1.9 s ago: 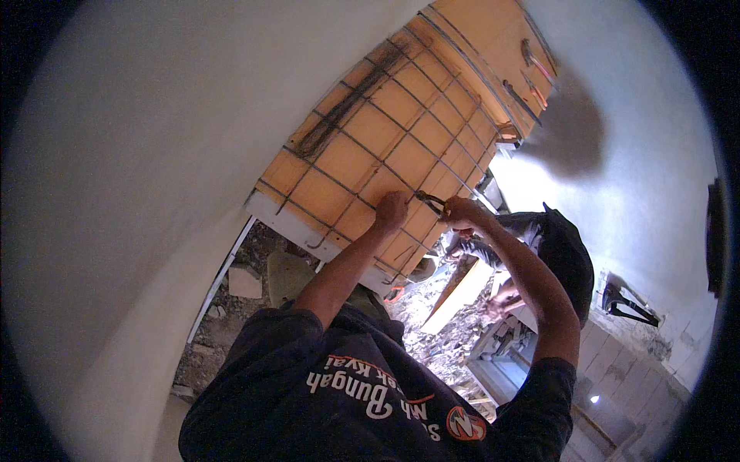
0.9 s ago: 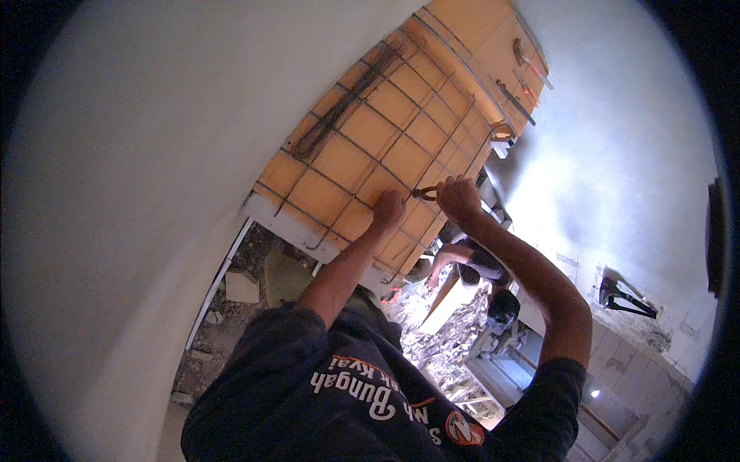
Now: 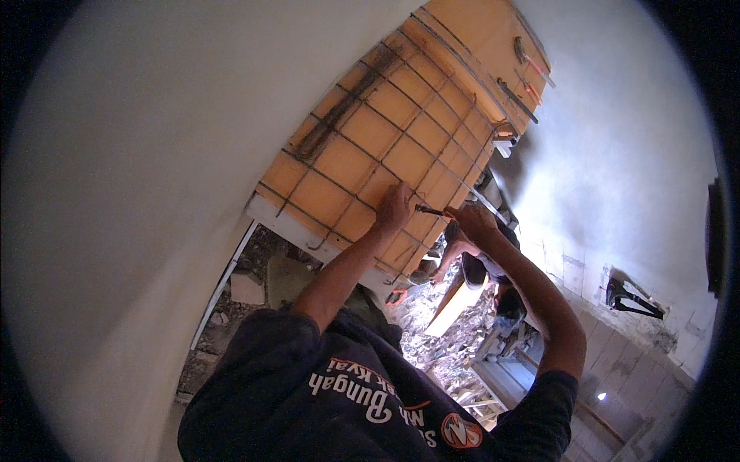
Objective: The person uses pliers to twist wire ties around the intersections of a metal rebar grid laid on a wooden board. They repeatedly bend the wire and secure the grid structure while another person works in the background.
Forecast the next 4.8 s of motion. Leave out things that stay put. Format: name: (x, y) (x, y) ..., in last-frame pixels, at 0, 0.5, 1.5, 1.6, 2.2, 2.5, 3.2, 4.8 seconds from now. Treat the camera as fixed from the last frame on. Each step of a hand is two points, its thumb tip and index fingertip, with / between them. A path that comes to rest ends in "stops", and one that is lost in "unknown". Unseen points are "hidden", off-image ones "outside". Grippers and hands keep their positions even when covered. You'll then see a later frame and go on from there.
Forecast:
orange-handled pincer pliers: (439, 213) (447, 197) (440, 200) (441, 202) (436, 198) (439, 204) (436, 209) (432, 187)
piece of thin tie wire: (413, 203) (417, 189) (412, 192) (412, 193) (410, 189) (412, 200) (409, 201) hidden
left hand: (406, 198)/(406, 188) (411, 189)/(411, 185) (411, 188)/(408, 191) (411, 188)/(409, 191) (406, 180)/(403, 181) (403, 214)/(400, 208) (403, 207)/(399, 204) (446, 187)/(455, 195)
right hand: (457, 221)/(446, 210) (457, 215)/(456, 201) (448, 214)/(454, 204) (445, 217)/(450, 212) (442, 199)/(455, 194) (449, 209)/(456, 205) (440, 236)/(449, 234) (451, 201)/(458, 203)

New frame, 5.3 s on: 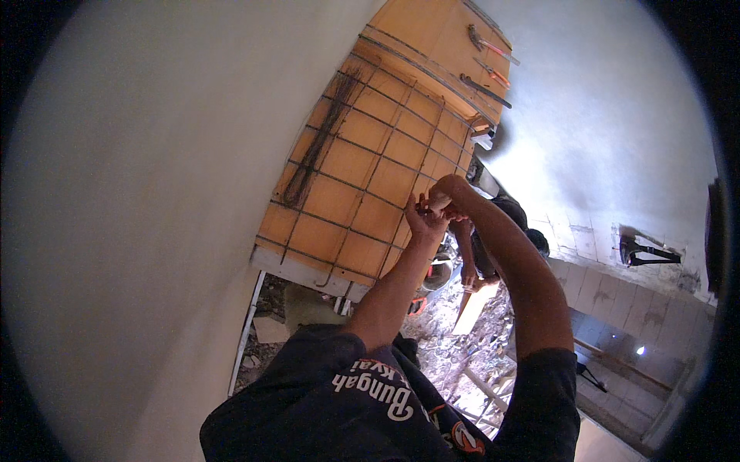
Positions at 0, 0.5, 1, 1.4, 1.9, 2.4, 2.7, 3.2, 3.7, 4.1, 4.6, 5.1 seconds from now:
orange-handled pincer pliers: (429, 207) (416, 188) (426, 193) (437, 222) (460, 266) (396, 264) (381, 273) (318, 329) (372, 237) (371, 237) (380, 243) (380, 243)
piece of thin tie wire: hidden hidden hidden hidden hidden hidden hidden (249, 305) (294, 307) (335, 303) (368, 305) (367, 301)
left hand: (427, 202)/(438, 203) (421, 177)/(429, 177) (425, 193)/(432, 192) (433, 203)/(440, 212) (474, 254)/(462, 268) (385, 260)/(371, 261) (350, 257)/(342, 263) (246, 312)/(251, 317) (284, 313)/(285, 318) (328, 302)/(327, 305) (360, 298)/(359, 306) (342, 302)/(340, 295)
right hand: (446, 225)/(456, 226) (436, 187)/(439, 180) (444, 210)/(452, 210) (452, 228)/(463, 231) (439, 292)/(448, 270) (395, 289)/(400, 281) (389, 299)/(391, 289) (337, 331)/(332, 324) (372, 260)/(376, 253) (372, 263)/(378, 253) (419, 296)/(415, 286) (398, 310)/(401, 304)

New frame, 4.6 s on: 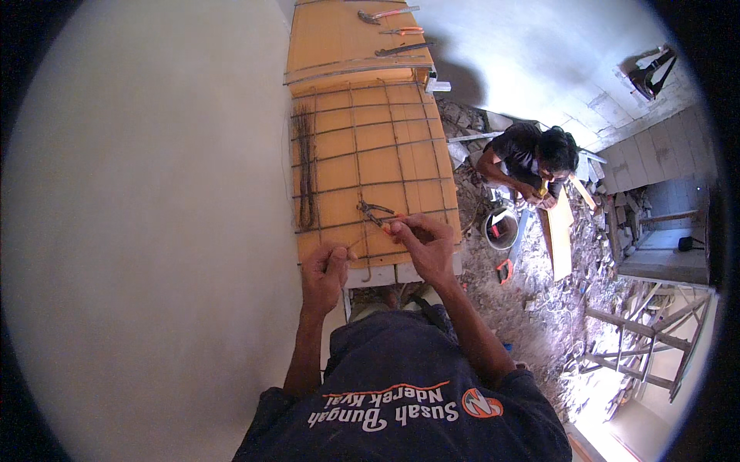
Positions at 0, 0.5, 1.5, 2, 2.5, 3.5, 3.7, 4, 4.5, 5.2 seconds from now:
piece of thin tie wire: (354, 254) (359, 255) (412, 279) (421, 299) (417, 299) (418, 248) (414, 278) (402, 286) (406, 283) (510, 256)
left hand: (339, 249)/(349, 259) (343, 266)/(345, 264) (400, 273)/(396, 278) (412, 309)/(409, 306) (403, 309)/(403, 309) (401, 235)/(405, 230) (401, 269)/(403, 268) (397, 293)/(397, 285) (400, 285)/(394, 279) (433, 227)/(426, 228)
right hand: (397, 227)/(393, 222) (384, 247)/(385, 241) (467, 258)/(489, 244) (438, 300)/(441, 295) (440, 292)/(443, 284) (438, 254)/(432, 258) (428, 279)/(422, 278) (406, 291)/(407, 288) (412, 284)/(415, 284) (507, 263)/(508, 262)

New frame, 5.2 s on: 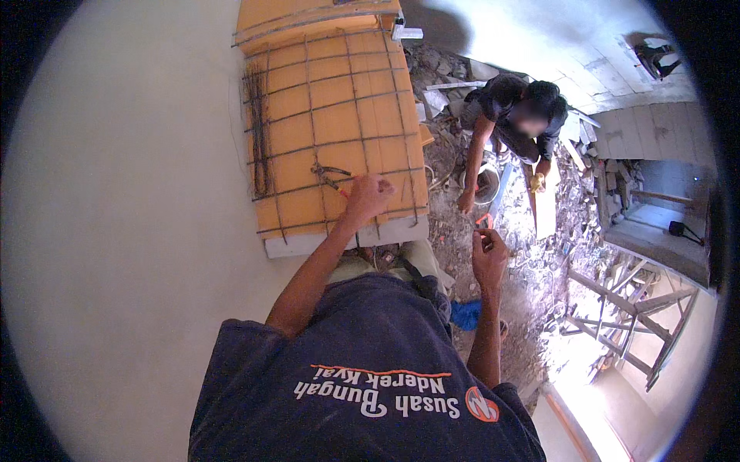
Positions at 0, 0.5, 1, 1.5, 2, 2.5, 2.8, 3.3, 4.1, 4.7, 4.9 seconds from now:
piece of thin tie wire: (479, 226) (477, 198) (474, 182) (431, 152) (419, 142) (402, 136) (400, 141) stops
left hand: (392, 190)/(385, 190) (404, 167)/(394, 168) (404, 166)/(397, 174) (394, 139)/(393, 152) (384, 133)/(377, 131) (390, 131)/(386, 123) (393, 130)/(387, 127) (394, 132)/(387, 134) (388, 135)/(372, 133) (383, 143)/(372, 142) (386, 139)/(374, 138)
right hand: (474, 234)/(476, 232) (473, 202)/(474, 201) (475, 187)/(476, 188) (438, 157)/(439, 158) (429, 143)/(431, 145) (411, 145)/(413, 144) (408, 147)/(409, 147) (407, 148)/(410, 152) (411, 146)/(413, 138) (411, 148)/(412, 149) (410, 148)/(409, 149)

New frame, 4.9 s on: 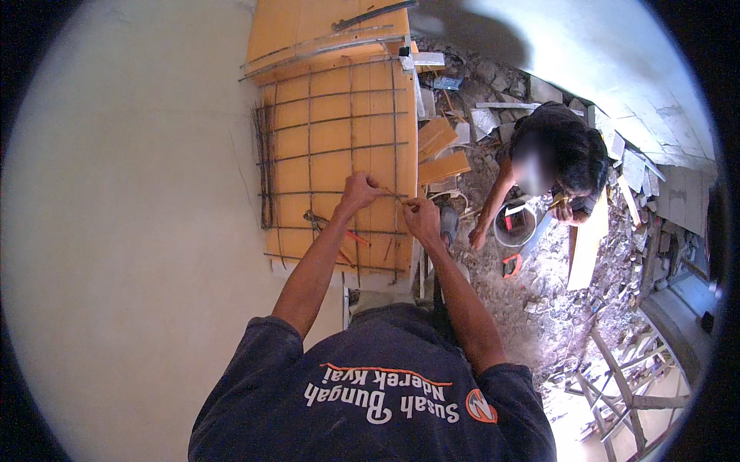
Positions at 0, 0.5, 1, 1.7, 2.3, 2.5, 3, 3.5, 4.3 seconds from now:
left hand: (386, 192)/(376, 187) (389, 188)/(385, 185) (394, 193)/(395, 183) (397, 207)/(397, 178) (383, 189)/(383, 183) (386, 183)/(386, 181) (393, 185)/(396, 183) (420, 199)/(418, 192) (421, 275)/(426, 260)
right hand: (406, 207)/(409, 204) (408, 204)/(412, 203) (407, 201)/(406, 204) (402, 194)/(401, 203) (402, 199)/(408, 203) (398, 202)/(403, 203) (401, 199)/(397, 205) (397, 197)/(396, 200) (407, 192)/(400, 194)

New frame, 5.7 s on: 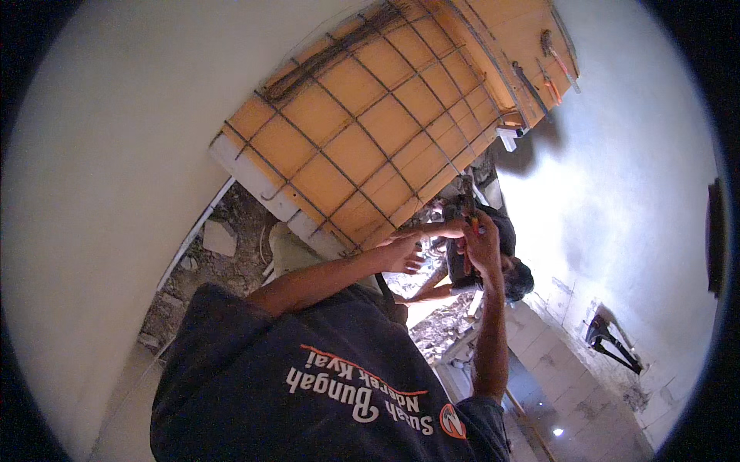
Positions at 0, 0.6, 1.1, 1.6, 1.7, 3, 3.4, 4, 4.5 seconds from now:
orange-handled pincer pliers: (469, 210) (432, 225) (431, 216) (430, 218) (432, 219) (446, 216) (450, 209) (441, 220) (458, 210)
left hand: (424, 235)/(428, 251) (420, 217)/(422, 224) (421, 215)/(417, 220) (418, 219)/(414, 226) (418, 220)/(415, 228) (440, 194)/(447, 206) (449, 189)/(451, 196) (444, 200)/(450, 221) (450, 190)/(459, 199)
right hand: (464, 225)/(466, 212) (437, 238)/(429, 230) (435, 221)/(424, 223) (430, 228)/(431, 226) (427, 236)/(432, 230) (447, 241)/(454, 238) (457, 234)/(472, 223) (437, 246)/(455, 252) (475, 219)/(483, 216)

